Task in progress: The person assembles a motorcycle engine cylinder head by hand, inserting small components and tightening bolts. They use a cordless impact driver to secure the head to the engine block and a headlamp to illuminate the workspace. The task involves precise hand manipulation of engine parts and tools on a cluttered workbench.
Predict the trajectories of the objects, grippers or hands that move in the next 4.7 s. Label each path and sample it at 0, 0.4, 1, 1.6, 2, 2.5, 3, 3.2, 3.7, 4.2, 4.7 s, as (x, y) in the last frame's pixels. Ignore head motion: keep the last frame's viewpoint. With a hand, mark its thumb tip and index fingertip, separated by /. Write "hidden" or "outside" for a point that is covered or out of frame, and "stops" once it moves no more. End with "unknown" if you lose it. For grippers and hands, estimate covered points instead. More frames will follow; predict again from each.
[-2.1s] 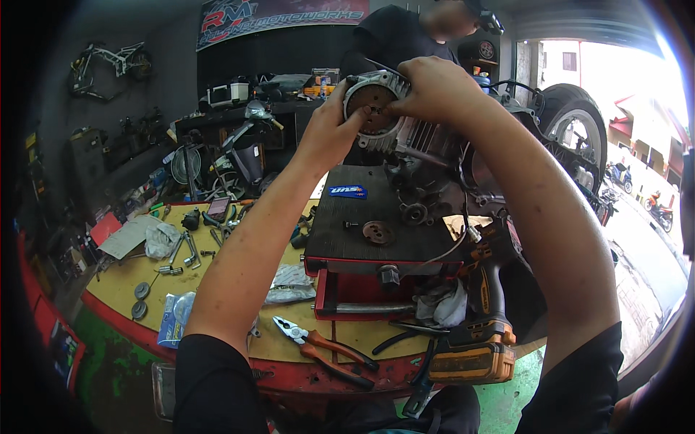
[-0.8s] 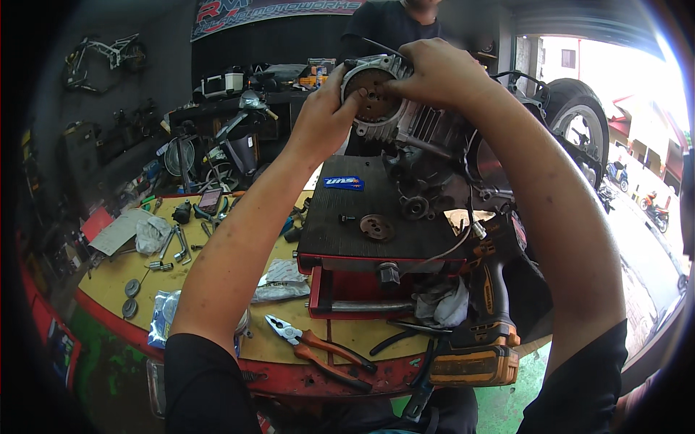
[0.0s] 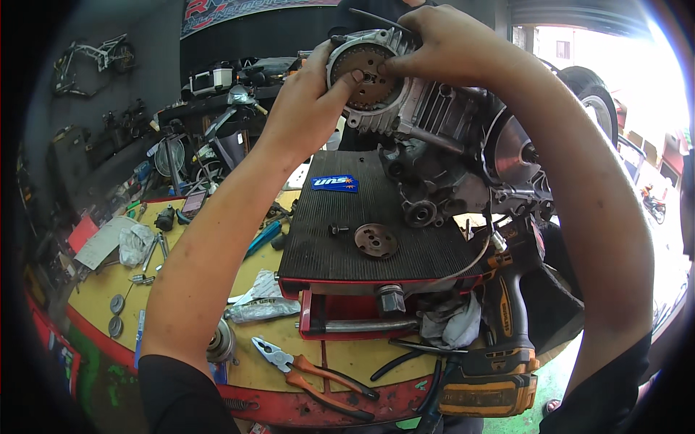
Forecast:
red-handled screwdriver: (393, 24) (390, 22) (394, 24) (391, 22) (392, 27) (418, 18) hidden hidden hidden hidden (375, 362)
left hand: (356, 73)/(342, 49) (352, 69)/(346, 50) (355, 73)/(341, 49) (358, 75)/(345, 49) (353, 73)/(339, 49) (359, 71)/(338, 34) (364, 84)/(352, 35) (364, 82)/(352, 37) (363, 84)/(349, 37) (363, 80)/(348, 39) (356, 62)/(340, 29)
right hand: (388, 71)/(412, 50) (396, 71)/(415, 51) (387, 73)/(410, 47) (380, 73)/(411, 48) (385, 69)/(414, 50) (416, 50)/(440, 19) (417, 382)/(370, 346) (387, 369)/(349, 343) (388, 372)/(360, 340) (402, 369)/(372, 335) (423, 370)/(400, 356)

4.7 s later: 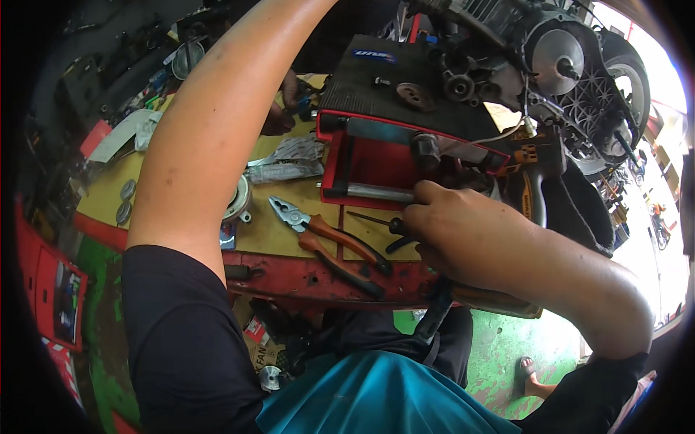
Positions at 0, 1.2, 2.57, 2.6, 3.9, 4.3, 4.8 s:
round brown metal plate with holes: (415, 97) (430, 99) outside outside outside stops
short black bolt: (381, 81) (381, 81) (381, 81) (381, 81) hidden hidden outside
right hand: (442, 249)/(422, 229) (444, 119)/(431, 79) outside outside (391, 98)/(386, 85) (375, 82)/(380, 70) outside

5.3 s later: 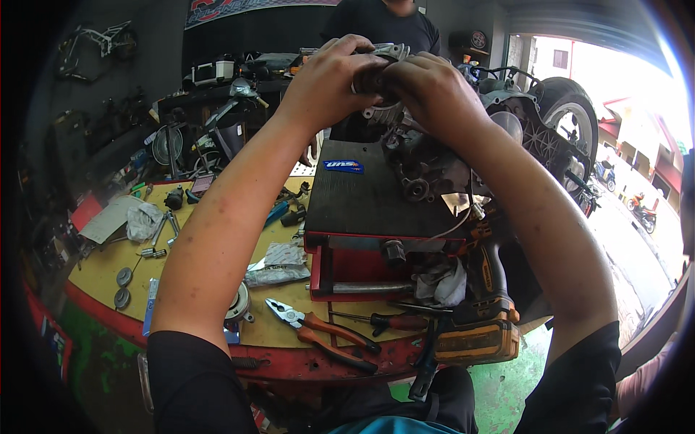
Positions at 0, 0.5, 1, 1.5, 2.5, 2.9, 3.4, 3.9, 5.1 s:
left hand: (374, 98)/(382, 62) (372, 97)/(381, 61) (369, 93)/(379, 60) (369, 95)/(386, 60) (360, 94)/(374, 60) (361, 94)/(376, 60) (368, 89)/(381, 59) (376, 84)/(383, 59) (369, 90)/(381, 59)
right hand: (398, 86)/(390, 76) (391, 92)/(389, 78) (387, 92)/(394, 78) (396, 93)/(398, 89) (391, 97)/(391, 82) (386, 95)/(392, 85) (385, 81)/(400, 78) (391, 79)/(408, 68) (384, 89)/(389, 74)

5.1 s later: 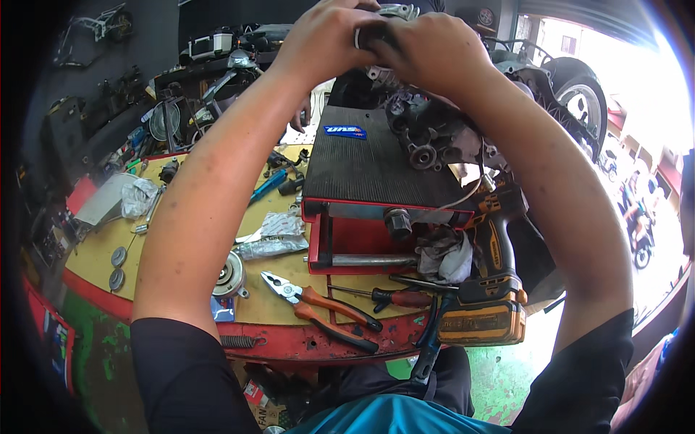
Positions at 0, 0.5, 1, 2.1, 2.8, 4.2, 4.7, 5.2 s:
round brown metal plate with holes: (374, 36) (372, 39) (373, 38) (372, 38) (371, 39) (375, 42) (381, 46) (396, 45)
right hand: (390, 51)/(397, 36) (393, 53)/(392, 37) (397, 54)/(395, 39) (393, 51)/(392, 39) (393, 50)/(391, 35) (405, 43)/(406, 34) (514, 180)/(521, 181) (417, 308)/(412, 293)

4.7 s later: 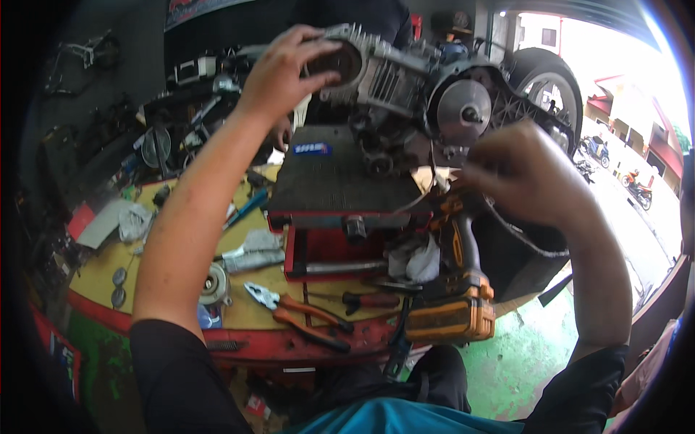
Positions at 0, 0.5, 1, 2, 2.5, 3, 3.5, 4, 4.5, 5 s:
red-handled screwdriver: (361, 299) (357, 293) (485, 9) outside outside (430, 4) (437, 3) outside outside outside
round brown metal plate with holes: (335, 64) (349, 61) (340, 58) (340, 59) (344, 60) (344, 57) (337, 60) stops
left hand: (334, 74)/(339, 44) (336, 70)/(333, 47) (333, 63)/(330, 54) (332, 64)/(331, 53) (339, 63)/(336, 54) (339, 63)/(335, 55) (337, 74)/(323, 37) (338, 88)/(316, 26) stops
right hand: (465, 175)/(478, 176) (391, 308)/(387, 294) (509, 0)/(496, 1) outside outside outside outside outside outside outside

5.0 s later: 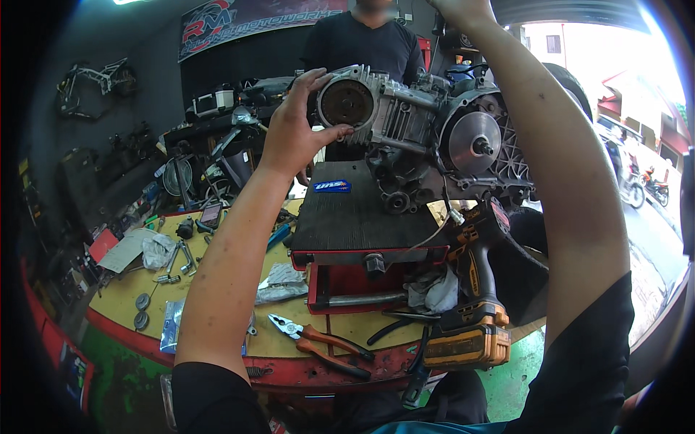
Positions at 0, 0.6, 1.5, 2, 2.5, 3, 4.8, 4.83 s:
red-handled screwdriver: (440, 22) (399, 16) (382, 219) stops
orange and black cordless impact driver: (476, 280) (476, 280) (478, 281) (479, 282) (596, 292) (484, 221) (424, 141) (424, 144)
left hand: (350, 130)/(324, 72) (345, 132)/(323, 79) (341, 118)/(338, 95) (346, 112)/(346, 95) (348, 112)/(344, 88) (346, 119)/(345, 86) (359, 122)/(343, 70) (360, 122)/(342, 68)
right hand: outside outside (467, 279)/(494, 286) (466, 263)/(465, 262) (595, 286)/(585, 253) (464, 230)/(467, 199) (417, 157)/(416, 126) (418, 158)/(415, 127)

